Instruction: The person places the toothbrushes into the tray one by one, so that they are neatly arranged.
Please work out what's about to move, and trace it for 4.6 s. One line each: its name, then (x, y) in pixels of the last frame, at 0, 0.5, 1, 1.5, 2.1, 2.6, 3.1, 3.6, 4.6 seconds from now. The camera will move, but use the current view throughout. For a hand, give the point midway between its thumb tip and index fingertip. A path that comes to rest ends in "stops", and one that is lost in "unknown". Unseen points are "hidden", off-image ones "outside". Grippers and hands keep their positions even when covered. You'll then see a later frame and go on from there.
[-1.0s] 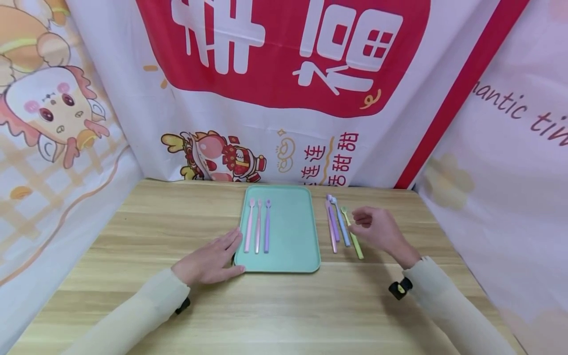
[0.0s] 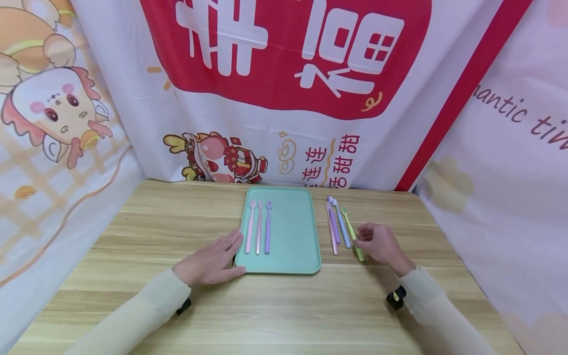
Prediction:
yellow-green toothbrush: (353, 235) (353, 235) (354, 236) (356, 231) (351, 226) (337, 224) (319, 225) (300, 225) (282, 226)
right hand: (351, 235) (347, 236) (347, 236) (350, 231) (345, 226) (332, 226) (314, 227) (295, 227) (277, 227)

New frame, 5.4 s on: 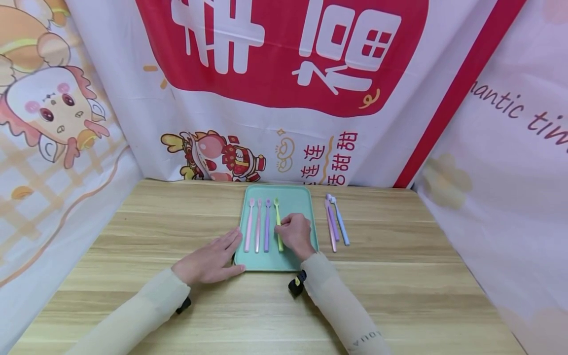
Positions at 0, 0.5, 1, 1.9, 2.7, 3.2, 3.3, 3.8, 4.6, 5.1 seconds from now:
right hand: (273, 226) (273, 229) (272, 229) (271, 229) (289, 217) (323, 210) (328, 210) (339, 215) (333, 222) (335, 222)

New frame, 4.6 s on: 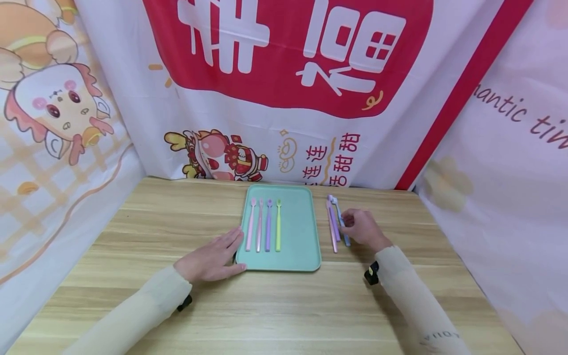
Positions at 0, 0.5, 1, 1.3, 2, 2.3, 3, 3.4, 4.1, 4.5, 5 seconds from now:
light blue toothbrush: (342, 221) (343, 221) (347, 221) (351, 218) (350, 210) (346, 210) (327, 210) (315, 209) (300, 215) (295, 221) (290, 224)
right hand: (335, 223) (337, 223) (341, 223) (345, 220) (345, 214) (342, 214) (323, 211) (311, 213) (296, 218) (290, 222) (285, 225)

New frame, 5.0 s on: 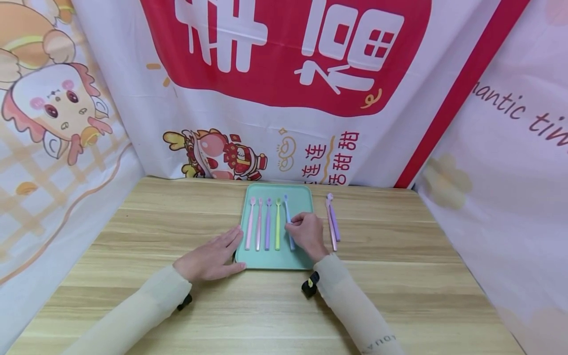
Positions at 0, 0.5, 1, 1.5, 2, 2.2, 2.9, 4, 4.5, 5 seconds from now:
right hand: (284, 224) (283, 225) (283, 226) (282, 226) (282, 227) (282, 227) (294, 218) (330, 212) (332, 217) (330, 219)

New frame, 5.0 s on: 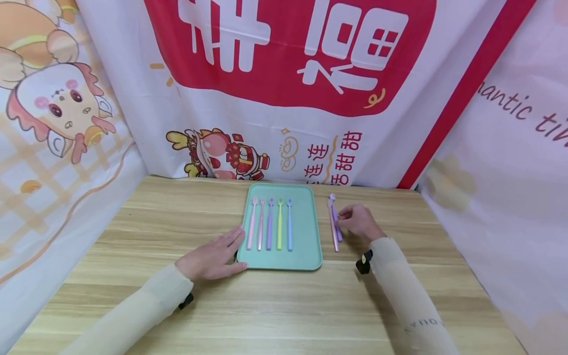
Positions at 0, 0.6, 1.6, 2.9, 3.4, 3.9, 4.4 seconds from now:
purple toothbrush: (336, 219) (336, 218) (342, 219) (316, 215) (306, 215) (301, 219) (300, 223)
right hand: (332, 219) (331, 220) (338, 221) (312, 219) (302, 218) (296, 221) (295, 225)

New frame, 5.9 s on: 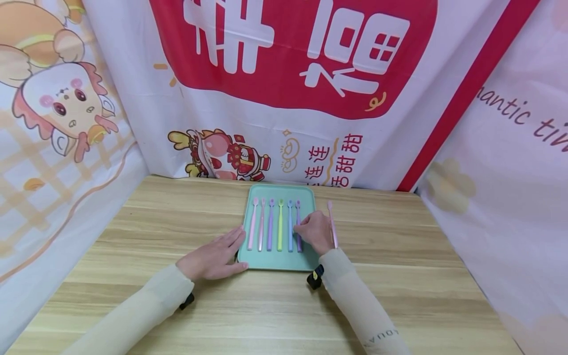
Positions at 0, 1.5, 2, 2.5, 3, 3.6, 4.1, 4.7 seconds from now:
pink toothbrush: (333, 225) (333, 225) (333, 225) (333, 225) (333, 225) (341, 228) (340, 227) (346, 226)
right hand: (293, 230) (301, 221) (322, 218) (331, 224) (330, 230) (327, 232) (330, 230) (333, 227)

